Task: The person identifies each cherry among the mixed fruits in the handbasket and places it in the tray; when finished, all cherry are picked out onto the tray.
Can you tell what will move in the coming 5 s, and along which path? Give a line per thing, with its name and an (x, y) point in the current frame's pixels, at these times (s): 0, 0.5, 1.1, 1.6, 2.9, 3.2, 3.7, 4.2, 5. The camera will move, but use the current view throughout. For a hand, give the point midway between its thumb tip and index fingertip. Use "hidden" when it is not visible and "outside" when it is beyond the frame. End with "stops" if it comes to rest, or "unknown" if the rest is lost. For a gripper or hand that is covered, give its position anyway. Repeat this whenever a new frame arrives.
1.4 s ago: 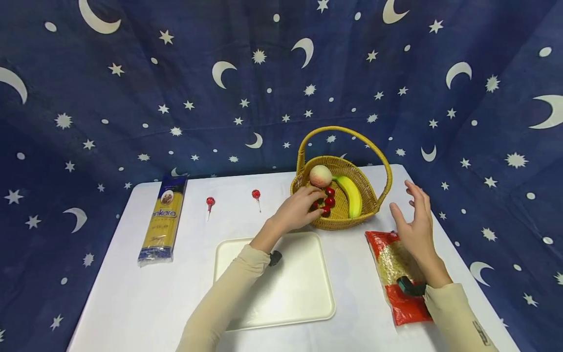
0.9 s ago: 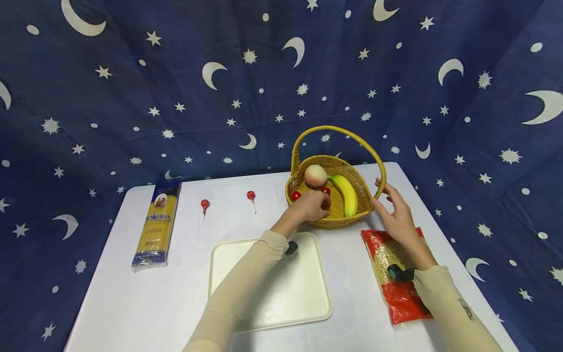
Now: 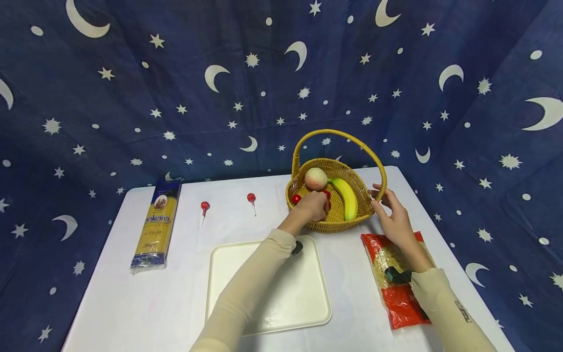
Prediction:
dark red cherry: hidden hidden (300, 205) (259, 216) (230, 268) stops
left hand: (326, 216) (329, 208) (307, 205) (268, 217) (240, 268) (245, 258) (275, 228) (312, 207) (332, 207)

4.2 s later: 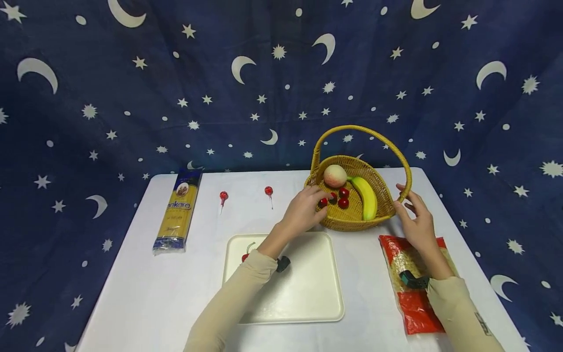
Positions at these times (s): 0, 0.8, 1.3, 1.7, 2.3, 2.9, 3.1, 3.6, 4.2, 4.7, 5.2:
dark red cherry: (343, 203) hidden hidden (346, 197) (316, 201) (276, 229) (273, 236) hidden hidden hidden (270, 254)
left hand: (332, 204) (352, 206) (351, 208) (354, 199) (323, 202) (283, 230) (279, 237) (281, 248) (280, 257) (282, 257) (307, 216)

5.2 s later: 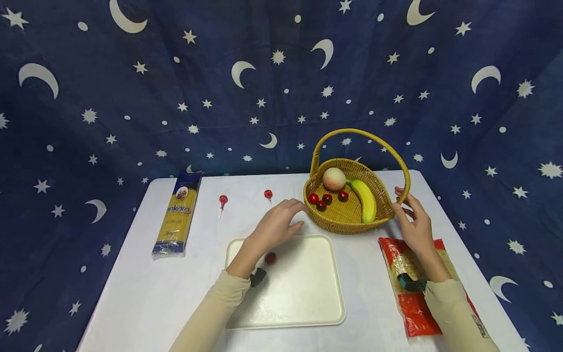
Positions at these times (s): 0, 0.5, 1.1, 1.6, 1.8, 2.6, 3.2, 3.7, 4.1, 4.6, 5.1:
dark red cherry: (327, 198) (327, 198) hidden hidden hidden (303, 208) (298, 248) (302, 253) (305, 257) stops
left hand: (307, 218) (331, 197) (336, 204) (340, 203) (343, 201) (312, 209) (305, 248) (307, 259) (312, 257) (318, 225) (331, 205)

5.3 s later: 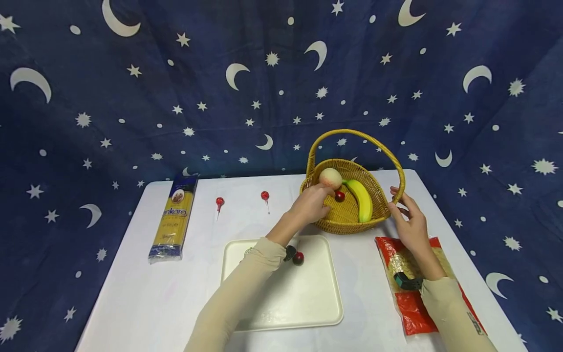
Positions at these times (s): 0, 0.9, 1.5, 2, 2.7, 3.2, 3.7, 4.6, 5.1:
red cherry: hidden hidden (324, 199) (301, 204) (251, 239) (234, 279) (240, 292) (245, 324) (245, 324)
left hand: (333, 202) (329, 213) (330, 202) (309, 206) (258, 239) (242, 279) (247, 293) (294, 232) (327, 197)

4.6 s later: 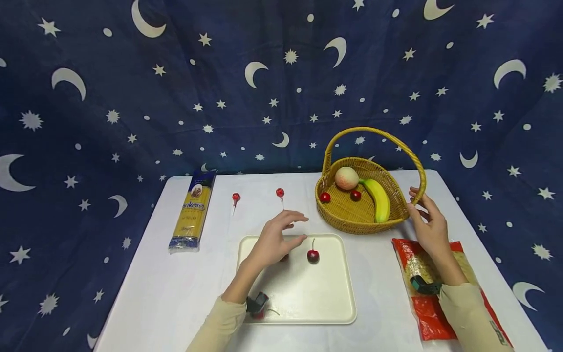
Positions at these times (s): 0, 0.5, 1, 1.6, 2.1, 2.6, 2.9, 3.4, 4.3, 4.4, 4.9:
red cherry: (325, 198) (325, 198) hidden hidden (344, 191) (329, 198) (317, 211) (293, 235) (286, 278) (286, 278) (281, 282)
left hand: (309, 230) (343, 196) (342, 199) (343, 204) (352, 196) (338, 198) (326, 211) (301, 237) (292, 280) (293, 278) (308, 251)

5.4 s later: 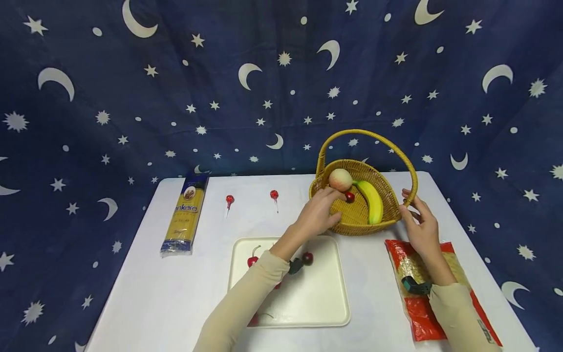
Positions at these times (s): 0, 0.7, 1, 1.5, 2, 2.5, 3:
red cherry: (349, 197) (349, 197) (349, 197) (349, 197) (325, 194) (288, 213) (297, 263)
left hand: (345, 207) (359, 205) (354, 209) (357, 199) (334, 195) (297, 216) (307, 266)

